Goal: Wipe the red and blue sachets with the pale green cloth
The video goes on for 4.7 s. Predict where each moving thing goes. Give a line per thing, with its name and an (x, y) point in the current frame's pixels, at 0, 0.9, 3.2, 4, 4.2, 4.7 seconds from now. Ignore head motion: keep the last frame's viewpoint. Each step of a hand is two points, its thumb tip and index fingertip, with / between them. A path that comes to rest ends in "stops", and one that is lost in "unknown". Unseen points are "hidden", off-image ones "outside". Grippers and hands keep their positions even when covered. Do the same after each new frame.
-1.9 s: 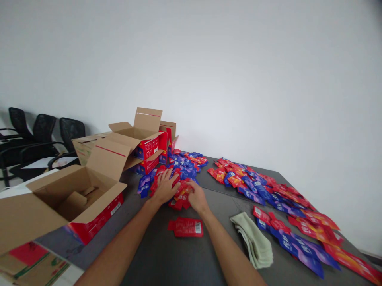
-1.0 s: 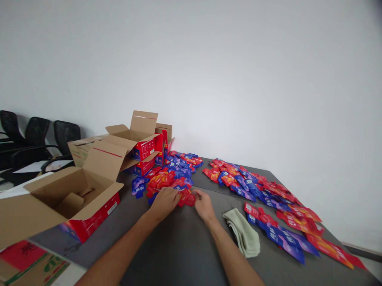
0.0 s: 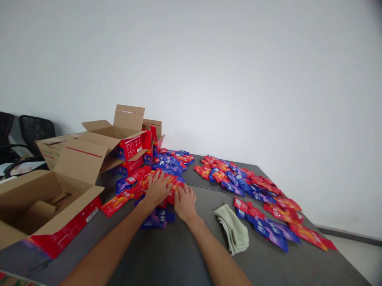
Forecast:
pale green cloth: (233, 228) (233, 228) (233, 228) (216, 219) (217, 219) (213, 207)
left hand: (170, 184)/(171, 177) (273, 236)/(261, 203) (213, 220)/(217, 215) (213, 213)/(215, 208) (210, 214)/(210, 213) (210, 194)/(214, 200)
right hand: (177, 193)/(176, 188) (276, 214)/(271, 205) (232, 200)/(228, 195) (218, 211)/(219, 204) (221, 209)/(223, 206) (212, 220)/(214, 195)

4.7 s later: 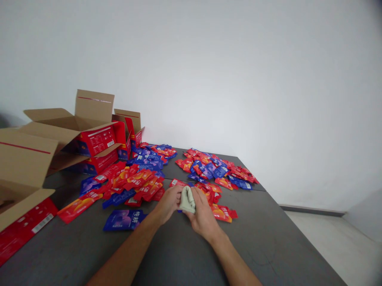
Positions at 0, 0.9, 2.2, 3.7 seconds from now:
pale green cloth: (187, 199) (200, 195) (182, 209) (187, 204)
blue sachet: (192, 197) (188, 206) (187, 194) (187, 197)
left hand: (185, 187)/(190, 192) (183, 204)/(181, 200) (182, 182)/(191, 184) (187, 186)/(192, 186)
right hand: (187, 212)/(190, 188) (201, 199)/(199, 191) (192, 214)/(180, 199) (197, 207)/(190, 193)

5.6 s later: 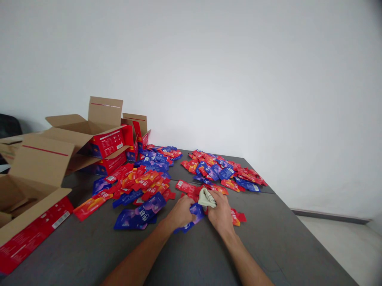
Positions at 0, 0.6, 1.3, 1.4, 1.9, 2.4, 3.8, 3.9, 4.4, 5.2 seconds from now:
pale green cloth: (207, 198) (196, 202) (202, 199) (203, 199) (191, 208) (192, 207) (206, 198) (206, 197) (192, 205) (191, 208)
blue sachet: (191, 218) (189, 212) (188, 205) (188, 204) (190, 201) (189, 201) hidden hidden hidden hidden
left hand: (195, 218)/(197, 210) (193, 195)/(198, 190) unknown
right hand: (211, 204)/(206, 191) (205, 210)/(195, 194) (209, 206)/(203, 190) (210, 206)/(204, 189) (199, 211)/(191, 197) (202, 214)/(191, 196) (211, 205)/(205, 191) (211, 204)/(206, 190) (202, 212)/(193, 194) (201, 216)/(189, 196)

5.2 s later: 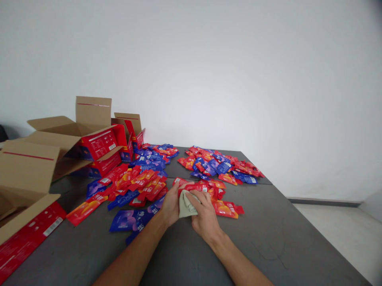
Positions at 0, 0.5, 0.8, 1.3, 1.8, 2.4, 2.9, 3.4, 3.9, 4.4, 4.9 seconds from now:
pale green cloth: (187, 205) (198, 196) (192, 201) (199, 194) (198, 198) (204, 194) (202, 193) (190, 203) (200, 194) (184, 211) (189, 204)
red sachet: (187, 188) (189, 187) (190, 186) (187, 198) (178, 183) (161, 192) (161, 192) (161, 192) (161, 192) hidden hidden
blue sachet: (187, 205) (187, 205) (187, 205) (187, 205) (187, 205) (190, 201) (183, 201) (188, 197) (189, 202) (184, 187) (184, 190)
left hand: (184, 182)/(193, 184) (189, 200)/(184, 176) (185, 203)/(189, 181) (187, 207)/(192, 181) (177, 197)/(185, 182) (186, 196)/(189, 195) (182, 201)/(188, 196) (184, 204)/(194, 185) (185, 183)/(196, 186) (183, 187)/(183, 177) (186, 187)/(187, 184)
right hand: (198, 211)/(185, 193) (206, 203)/(198, 187) (201, 206)/(191, 191) (208, 203)/(199, 185) (207, 205)/(197, 188) (211, 201)/(203, 186) (209, 200)/(202, 185) (200, 209)/(188, 192) (210, 203)/(201, 185) (195, 215)/(181, 199) (199, 208)/(189, 192)

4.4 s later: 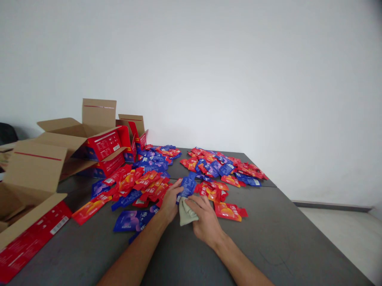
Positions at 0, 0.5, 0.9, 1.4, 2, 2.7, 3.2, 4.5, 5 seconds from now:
pale green cloth: (187, 212) (192, 205) (191, 209) (192, 206) (202, 199) (203, 200) (202, 200) (186, 215) (196, 202)
blue sachet: (187, 188) (187, 192) (193, 190) (191, 193) (173, 203) (172, 228) stops
red sachet: (187, 186) (187, 186) (187, 186) (187, 186) (187, 186) (197, 188) (197, 182) (189, 193) (184, 193)
left hand: (186, 189)/(186, 179) (190, 188)/(190, 185) (189, 184)/(195, 187) (191, 186)/(197, 190) (175, 186)/(179, 181) (187, 195)/(194, 184) (190, 182)/(194, 179) (184, 185)/(193, 183) (185, 195)/(185, 180)
right hand: (198, 217)/(184, 200) (202, 210)/(193, 193) (201, 213)/(188, 197) (204, 212)/(191, 194) (211, 206)/(201, 190) (213, 207)/(202, 191) (209, 205)/(200, 190) (196, 219)/(180, 203) (204, 207)/(196, 191)

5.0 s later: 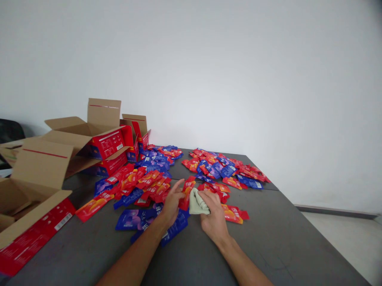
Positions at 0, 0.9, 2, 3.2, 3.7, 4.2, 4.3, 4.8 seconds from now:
pale green cloth: (198, 203) (204, 197) (206, 200) (221, 192) (211, 195) (199, 205) (194, 211) (201, 201)
red sachet: (187, 194) (194, 208) (178, 192) hidden hidden hidden hidden hidden
red sachet: hidden hidden (208, 187) (211, 191) (196, 203) (197, 196) (194, 192) (193, 205)
left hand: (187, 196)/(187, 181) (194, 191)/(200, 191) (178, 195)/(181, 183) (210, 192)/(208, 198) (204, 198)/(204, 194) (196, 190)/(199, 189) (194, 189)/(197, 187) (198, 192)/(200, 189)
right hand: (205, 208)/(198, 192) (214, 205)/(205, 188) (216, 208)/(204, 191) (228, 200)/(221, 186) (219, 203)/(211, 186) (207, 210)/(194, 195) (203, 215)/(189, 200) (210, 208)/(199, 192)

